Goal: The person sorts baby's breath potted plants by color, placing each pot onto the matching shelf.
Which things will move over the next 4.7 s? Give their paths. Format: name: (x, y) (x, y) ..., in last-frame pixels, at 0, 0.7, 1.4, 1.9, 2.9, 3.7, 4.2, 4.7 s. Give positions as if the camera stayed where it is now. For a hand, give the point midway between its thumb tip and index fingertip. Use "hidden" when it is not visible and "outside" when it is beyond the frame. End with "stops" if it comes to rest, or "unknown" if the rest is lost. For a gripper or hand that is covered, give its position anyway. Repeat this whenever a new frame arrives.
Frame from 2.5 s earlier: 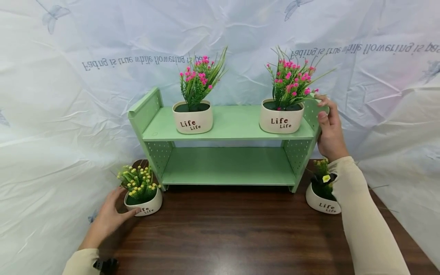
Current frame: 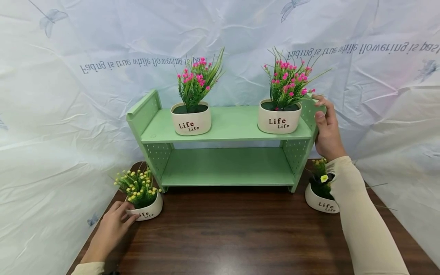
white pot of yellow flowers: (143, 197) (148, 194) (161, 188) (178, 180) (194, 165) stops
left hand: (135, 217) (140, 215) (152, 207) (169, 197) (188, 178) (189, 179) (189, 177) (189, 175)

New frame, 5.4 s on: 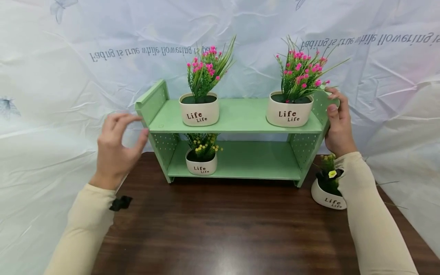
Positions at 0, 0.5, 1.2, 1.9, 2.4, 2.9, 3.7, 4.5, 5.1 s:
left hand: (144, 123) (146, 94) (149, 100) (149, 100) (148, 101) stops
right hand: (334, 100) (334, 99) (334, 100) (344, 116) (349, 182) (352, 209) (335, 206) (344, 204) (345, 203)

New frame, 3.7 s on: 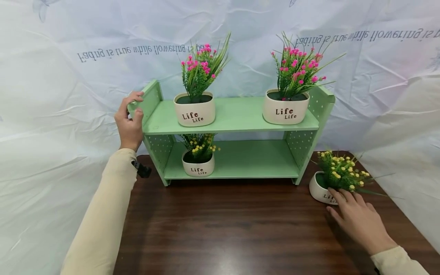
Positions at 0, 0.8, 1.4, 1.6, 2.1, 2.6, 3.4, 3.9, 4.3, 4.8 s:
white pot of yellow flowers: (333, 180) (331, 181) (331, 181) (332, 183) (332, 184) (325, 185) (293, 171) (283, 163) (278, 159) (275, 155)
right hand: (333, 202) (341, 199) (342, 198) (343, 200) (343, 204) (332, 205) (301, 190) (291, 180) (285, 175) (282, 170)

